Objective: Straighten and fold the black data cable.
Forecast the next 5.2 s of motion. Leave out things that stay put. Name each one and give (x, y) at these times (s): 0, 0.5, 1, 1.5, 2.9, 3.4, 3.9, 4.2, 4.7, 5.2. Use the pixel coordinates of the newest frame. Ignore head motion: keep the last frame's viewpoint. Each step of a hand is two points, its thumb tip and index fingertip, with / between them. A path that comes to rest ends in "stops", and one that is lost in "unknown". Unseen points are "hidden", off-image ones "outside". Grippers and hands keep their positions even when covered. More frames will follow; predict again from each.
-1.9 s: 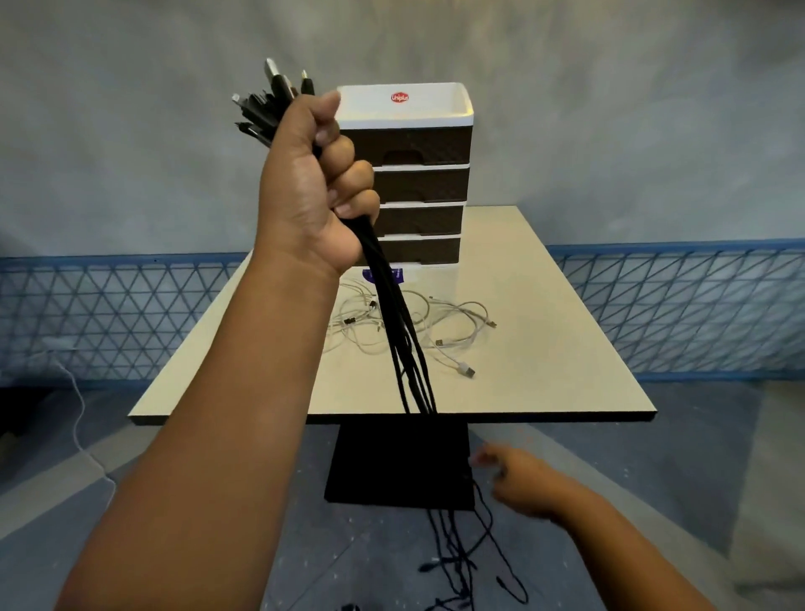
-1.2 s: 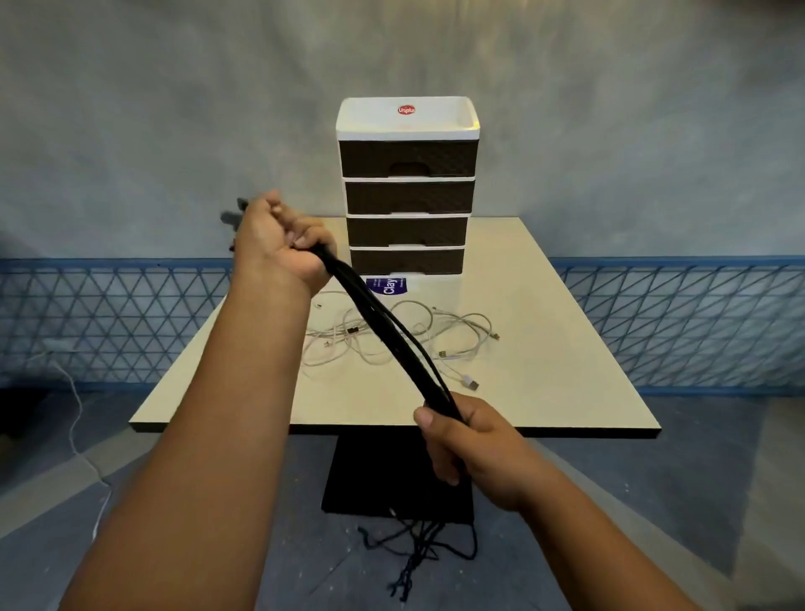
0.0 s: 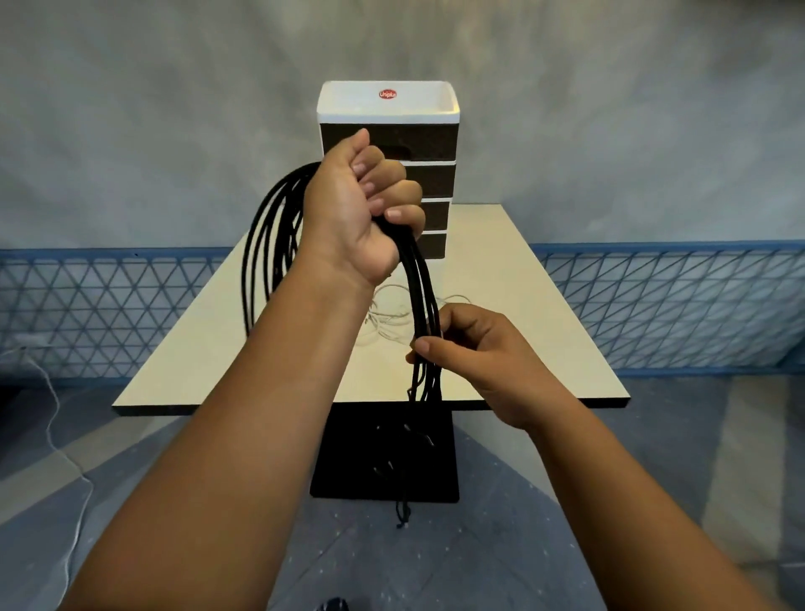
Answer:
bundle of black data cables: (409, 258) (374, 199) (392, 195) (380, 201) (289, 200) (308, 222) (325, 218) (362, 210) (321, 257) (302, 305)
left hand: (373, 141)/(359, 180) (307, 53)/(283, 68) (332, 62)/(312, 74) (308, 60)/(288, 65) unknown
right hand: (419, 346)/(430, 348) (433, 466)/(437, 468) (396, 316)/(391, 319) (407, 411)/(414, 415) (354, 290)/(368, 311) (417, 363)/(439, 381) (396, 395)/(406, 350) (340, 313)/(346, 312) (438, 361)/(459, 384) (425, 339)/(440, 356)

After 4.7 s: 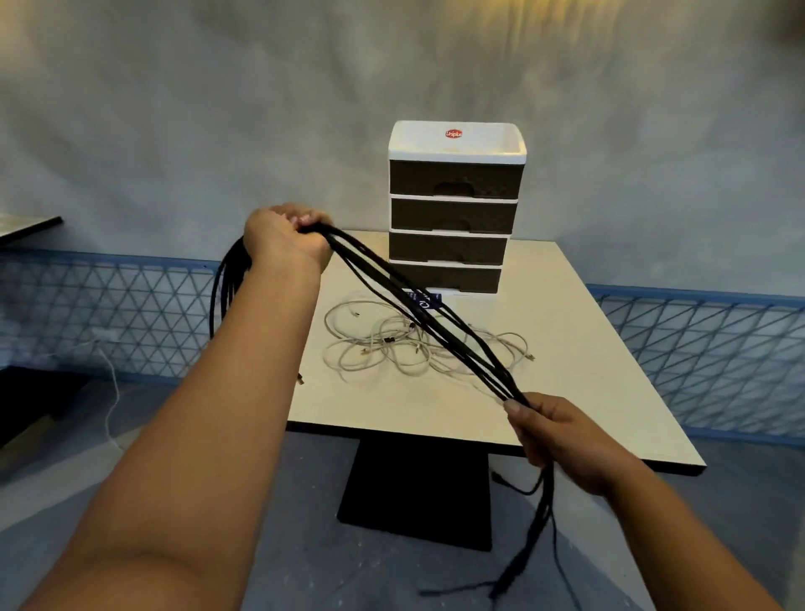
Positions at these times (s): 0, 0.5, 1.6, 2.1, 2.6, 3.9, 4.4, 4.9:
bundle of black data cables: (396, 290) (380, 344) (352, 386) (354, 423) (354, 426) (328, 393) (402, 411) (403, 413)
left hand: (300, 226)/(280, 221) (276, 267)/(277, 282) (227, 276)/(237, 295) (188, 329)/(184, 334) (197, 355)/(211, 357) (421, 384)/(422, 382) (420, 385)/(417, 383) (431, 386)/(420, 385)
right hand: (502, 404)/(525, 432) (486, 379)/(500, 397) (395, 373)/(406, 379) unknown

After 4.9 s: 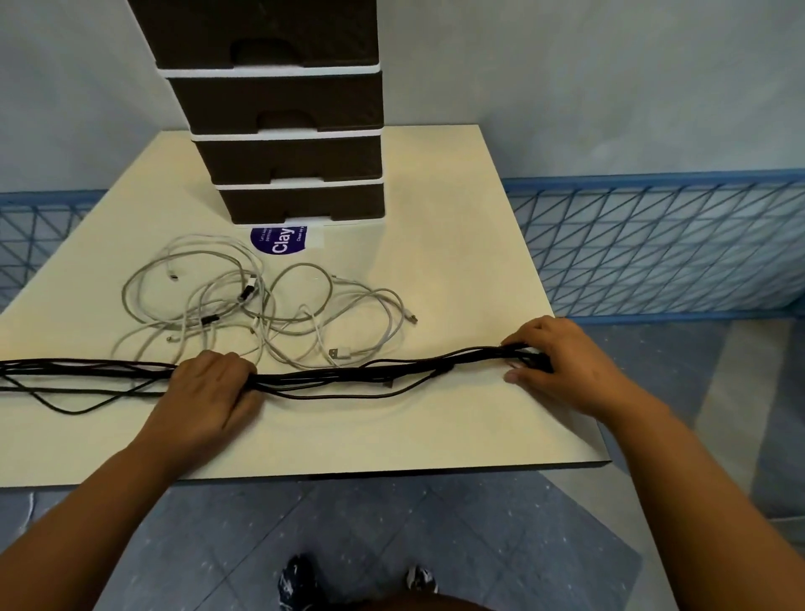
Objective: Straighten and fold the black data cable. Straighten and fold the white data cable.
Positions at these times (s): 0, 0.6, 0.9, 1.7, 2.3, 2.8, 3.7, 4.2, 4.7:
bundle of black data cables: (289, 378) (297, 387) (308, 387) (312, 411) (312, 411) (252, 389) (187, 349) stops
tangle of white cables: (258, 302) (258, 302) (258, 302) (258, 302) (266, 283) (248, 279) (265, 272) (275, 258) (232, 227)
left hand: (255, 392)/(246, 388) (258, 410)/(250, 384) (261, 404)/(253, 380) (216, 332)/(225, 326) (236, 284)/(248, 270) (145, 351)/(165, 343) (169, 273)/(189, 278) (216, 255)/(227, 246) (205, 68)/(217, 91)
right hand: (507, 375)/(501, 346) (480, 396)/(480, 334) (437, 361)/(439, 328) (328, 345)/(341, 339) (344, 296)/(343, 294) (203, 339)/(196, 330) (306, 265)/(306, 266) (266, 227)/(267, 235) outside

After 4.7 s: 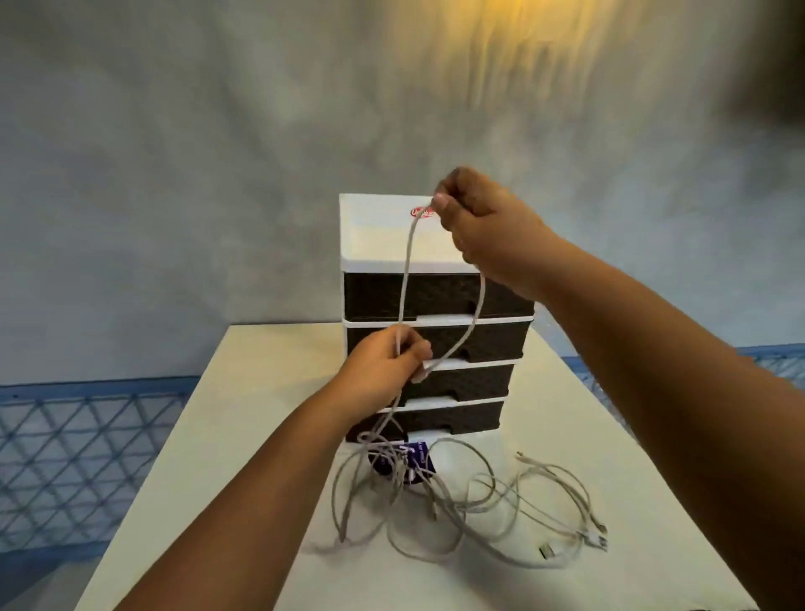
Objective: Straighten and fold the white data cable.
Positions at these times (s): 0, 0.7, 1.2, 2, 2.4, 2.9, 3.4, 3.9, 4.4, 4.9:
tangle of white cables: (447, 498) (441, 472) (447, 473) (456, 493) (434, 510) stops
white data cable: (406, 271) (415, 247) (440, 299) (477, 242) (459, 289) (451, 323) (771, 492) hidden hidden hidden
left hand: (426, 338)/(431, 356) (412, 116)/(434, 157) (407, 325)/(413, 357) (435, 397)/(438, 402) (405, 276)/(419, 285) (429, 231)/(431, 222) (618, 293)/(692, 301) unknown
right hand: (428, 192)/(431, 207) (396, 337)/(394, 348) (459, 219)/(443, 256) (542, 114)/(516, 147) (507, 238)/(495, 262) (488, 272)/(457, 284) (797, 416)/(723, 454) unknown

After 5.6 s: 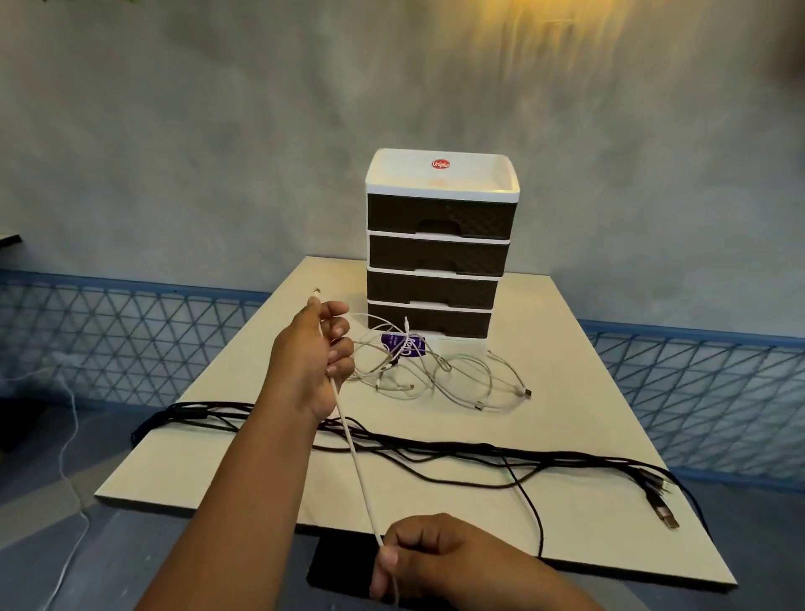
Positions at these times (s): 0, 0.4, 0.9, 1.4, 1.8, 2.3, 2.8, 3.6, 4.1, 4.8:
tangle of white cables: (421, 372) (421, 372) (399, 371) (355, 288) (347, 336) (366, 357) (312, 280) (312, 280) (312, 280) (362, 365)
white data cable: (358, 472) (342, 383) (337, 362) (332, 344) (329, 341) (308, 337) (308, 330) (305, 333) (309, 368) (334, 367)
white data cable: hidden hidden hidden (374, 225) (336, 267) (338, 291) (332, 226) (278, 204) (347, 118) (333, 210)
left hand: (317, 299)/(349, 309) (328, 256)/(344, 273) (337, 254)/(356, 266) (330, 245)/(348, 258) (338, 237)/(350, 265) (281, 209)/(288, 226) (346, 224)/(346, 247) (316, 207)/(326, 202) (378, 262)/(388, 276) (354, 221)/(371, 226)
right hand: (379, 538)/(373, 571) (384, 384)/(380, 396) (394, 338)/(393, 348) (373, 167)/(361, 181) (338, 270)/(334, 287) (373, 320)/(374, 330) (339, 199)/(329, 176) (376, 247)/(374, 259) (406, 118)/(393, 132) (364, 340)/(365, 333)

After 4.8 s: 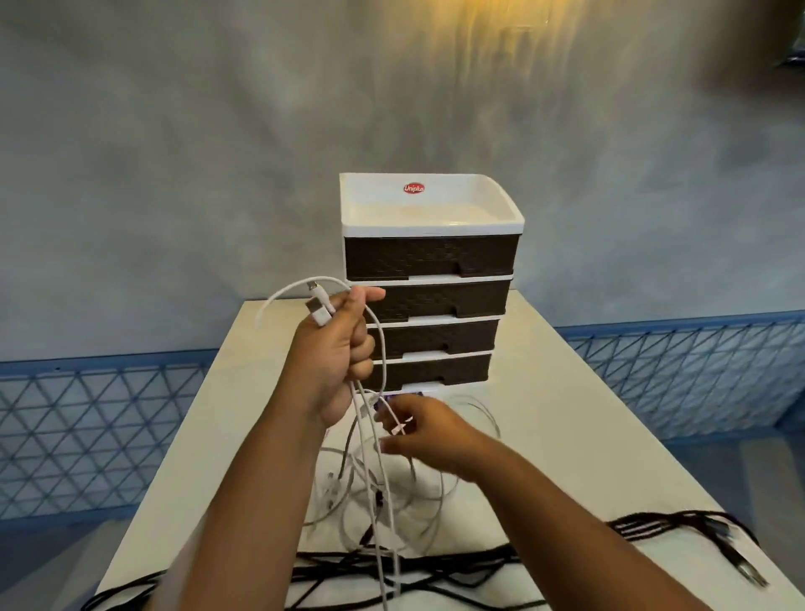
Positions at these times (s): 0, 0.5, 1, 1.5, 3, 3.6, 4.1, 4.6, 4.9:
white data cable: (374, 517) (349, 520) outside outside outside (403, 587) (376, 543) (370, 521) (383, 507)
white data cable: (327, 280) (252, 279) (384, 408) outside outside (407, 594) (380, 543) (372, 520) (385, 506)
white data cable: hidden hidden hidden hidden (626, 556) (478, 408) (447, 380) (442, 348) (402, 390)
left hand: (360, 292)/(383, 294) (342, 280)/(372, 286) (551, 437)/(582, 473) outside (370, 495)/(438, 537) (363, 350)/(382, 374) (351, 338)/(363, 359) (335, 316)/(355, 340) (354, 310)/(387, 338)
right hand: (380, 437)/(377, 424) (425, 429)/(431, 406) (515, 366)/(468, 336) outside outside (509, 438)/(509, 442) (498, 347)/(496, 351) (470, 210)/(460, 210) (381, 329)/(385, 325)

